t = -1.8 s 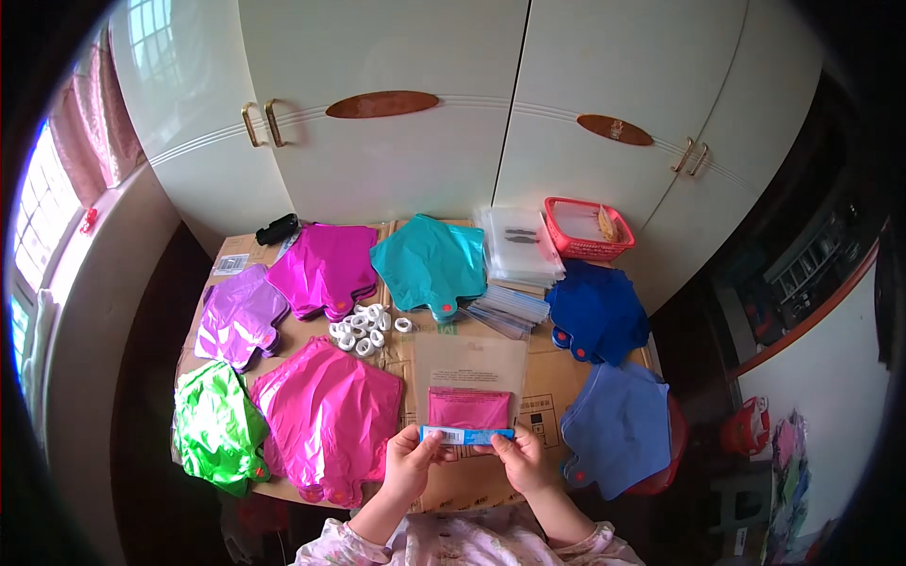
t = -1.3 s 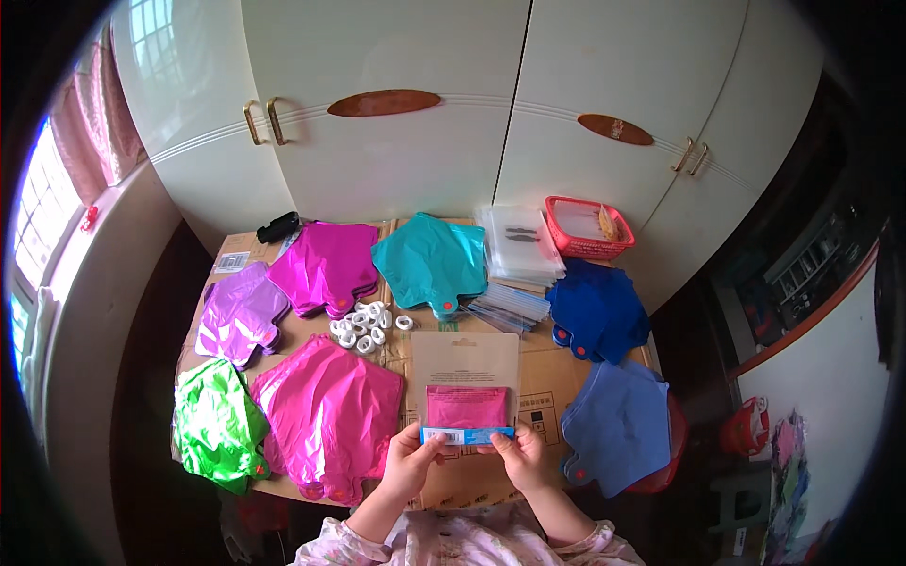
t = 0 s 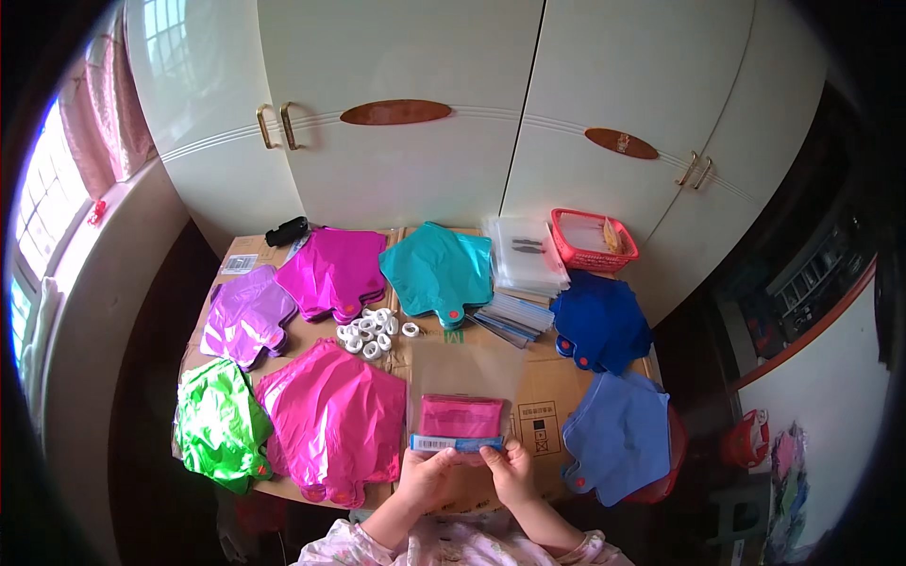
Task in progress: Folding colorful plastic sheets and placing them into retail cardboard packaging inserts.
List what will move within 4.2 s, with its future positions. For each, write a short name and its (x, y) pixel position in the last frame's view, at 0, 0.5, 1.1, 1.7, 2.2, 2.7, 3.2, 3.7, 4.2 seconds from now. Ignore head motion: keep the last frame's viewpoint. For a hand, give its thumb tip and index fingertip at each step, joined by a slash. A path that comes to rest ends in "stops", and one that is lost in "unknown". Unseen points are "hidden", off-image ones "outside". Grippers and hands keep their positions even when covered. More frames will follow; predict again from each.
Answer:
clear retail packet with card insert and folded pink foil: (462, 403) (466, 446) (464, 454) (465, 458) (477, 425) (467, 411) (465, 407) (460, 405) (457, 405)
left hand: (453, 448)/(455, 433) (420, 474)/(425, 468) (417, 474)/(422, 466) (417, 477)/(422, 467) (427, 472)/(417, 449) (444, 473)/(456, 455) (455, 453)/(460, 438) stops
right hand: (483, 447)/(482, 447) (544, 424)/(530, 420) (527, 446)/(527, 446) (520, 456)/(513, 444) (513, 409)/(514, 410) (487, 368)/(490, 364) (529, 319)/(532, 315) (530, 323)/(530, 322) (520, 321)/(523, 319)

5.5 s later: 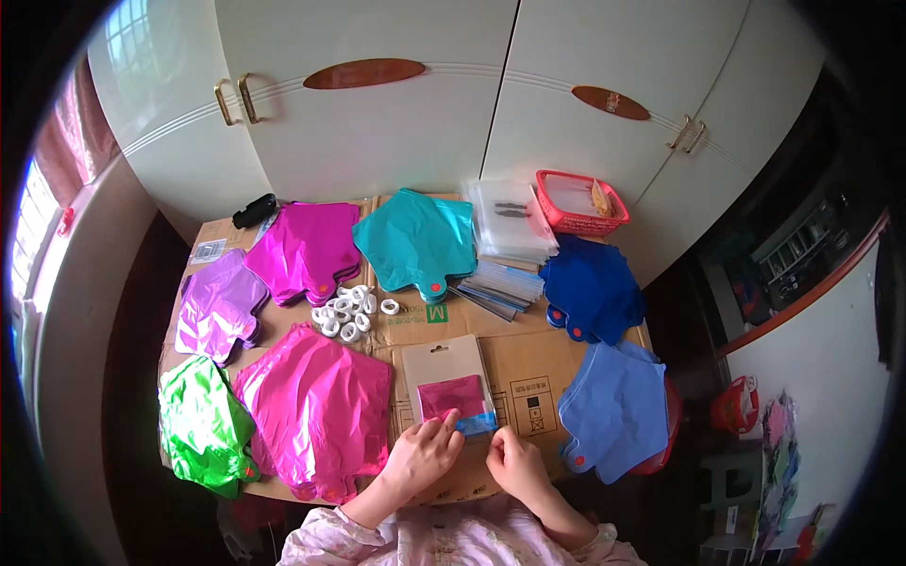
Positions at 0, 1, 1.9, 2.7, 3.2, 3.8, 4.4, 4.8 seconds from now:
clear retail packet with card insert and folded pink foil: (449, 388) (445, 390) (443, 395) (440, 398) (440, 399) (441, 397) (443, 395) (479, 399)
left hand: (449, 443)/(447, 438) (450, 442)/(452, 430) (490, 457)/(491, 445) (470, 454)/(464, 449) (418, 487)/(416, 461) (421, 447)/(416, 447) (430, 443)/(409, 434) (438, 441)/(431, 457)
right hand: (491, 448)/(497, 442) (491, 430)/(487, 419) (499, 429)/(486, 418) (489, 450)/(484, 423) (487, 449)/(484, 423) (484, 436)/(492, 430) (484, 424)/(497, 391) (521, 442)/(520, 456)

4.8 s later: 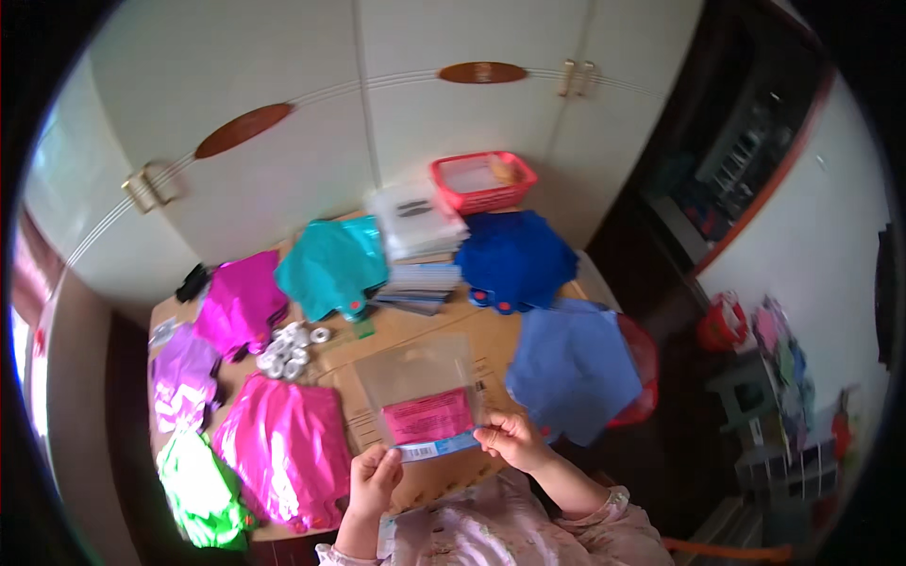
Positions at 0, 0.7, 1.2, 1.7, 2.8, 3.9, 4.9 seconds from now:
left hand: (395, 449)/(394, 466) (400, 480)/(400, 472) (348, 536)/(345, 531) (329, 555)/(332, 553) (333, 543)/(345, 546) (328, 544)/(323, 538) (284, 497)/(275, 491)
right hand: (474, 429)/(480, 443) (618, 391)/(617, 390) (610, 385)/(610, 368) (304, 519)/(285, 499) (291, 504)/(293, 501) (282, 499)/(290, 490) (289, 477)/(291, 476)

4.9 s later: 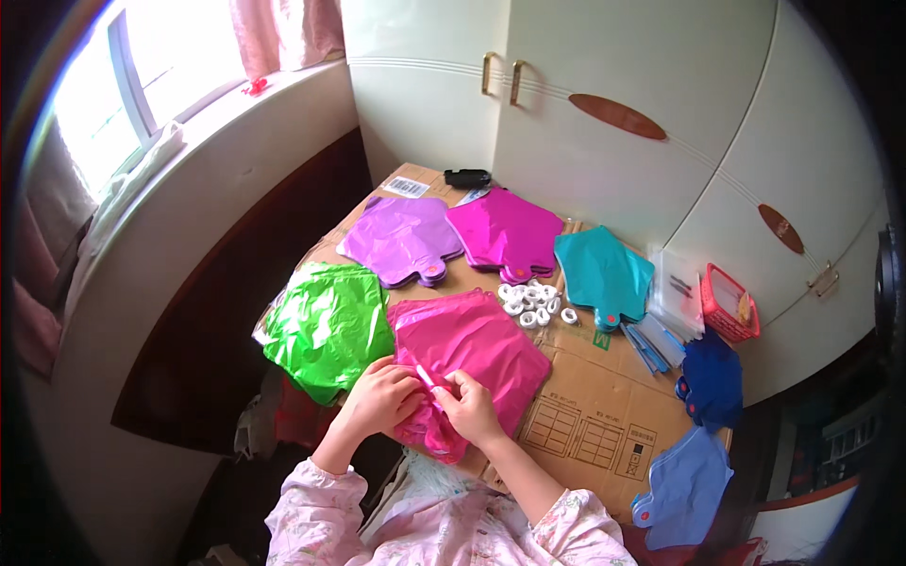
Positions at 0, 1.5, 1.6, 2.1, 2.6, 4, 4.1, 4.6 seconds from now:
pink foil star balloon: (467, 362) (587, 415) (590, 417) stops
light blue foil star balloon: (687, 488) (687, 488) (687, 488) (687, 488) (690, 489) (692, 488) (689, 484) (736, 539)
left hand: (418, 398)/(414, 387) outside outside (637, 446)/(649, 443) (633, 458)/(642, 454) (642, 477)/(656, 473) (644, 477)/(659, 478) (648, 482)/(661, 498)
right hand: (436, 388)/(439, 389) (519, 455)/(535, 443) (532, 460)/(553, 446) (641, 475)/(646, 480) (639, 485)/(645, 487) (682, 488)/(693, 491) (690, 497)/(699, 498) (768, 561)/(775, 555)

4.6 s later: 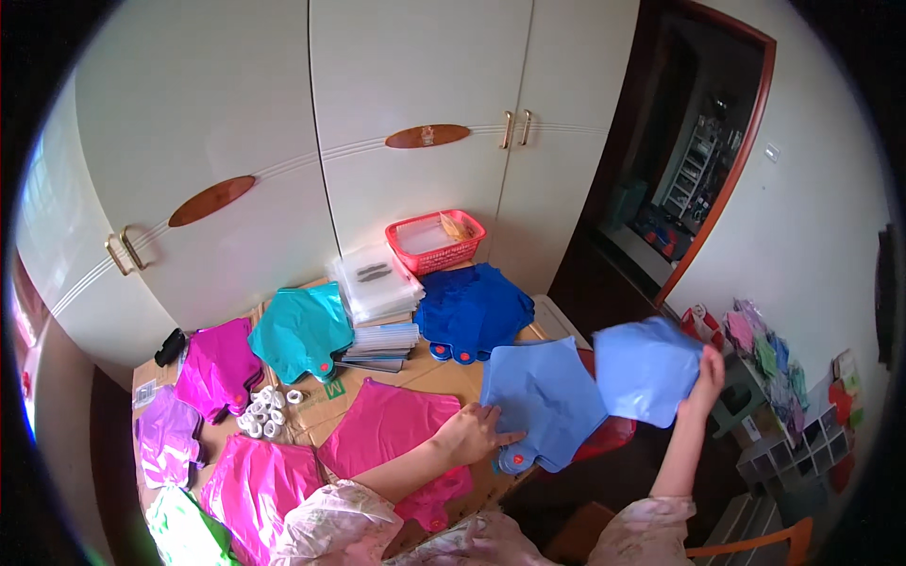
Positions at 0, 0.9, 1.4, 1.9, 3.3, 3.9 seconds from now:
light blue foil star balloon: (647, 371) (478, 304) (484, 301) (500, 291) (303, 319) (308, 304)
dark blue foil star balloon: (473, 308) (473, 308) (438, 324) (456, 311) (259, 347) (269, 303)
teal foil star balloon: (300, 330) (300, 330) (300, 330) (300, 330) (300, 330) (292, 347)
left hand: (496, 437)/(524, 433) (411, 360)/(408, 350) (430, 337)/(435, 305) (441, 349)/(450, 332) (273, 382)/(274, 375) (294, 373)/(300, 363)
right hand: (700, 353)/(700, 344) (432, 338)/(435, 338) (436, 320)/(444, 318) (472, 290)/(475, 294) (302, 368)/(304, 361) (306, 330)/(312, 330)

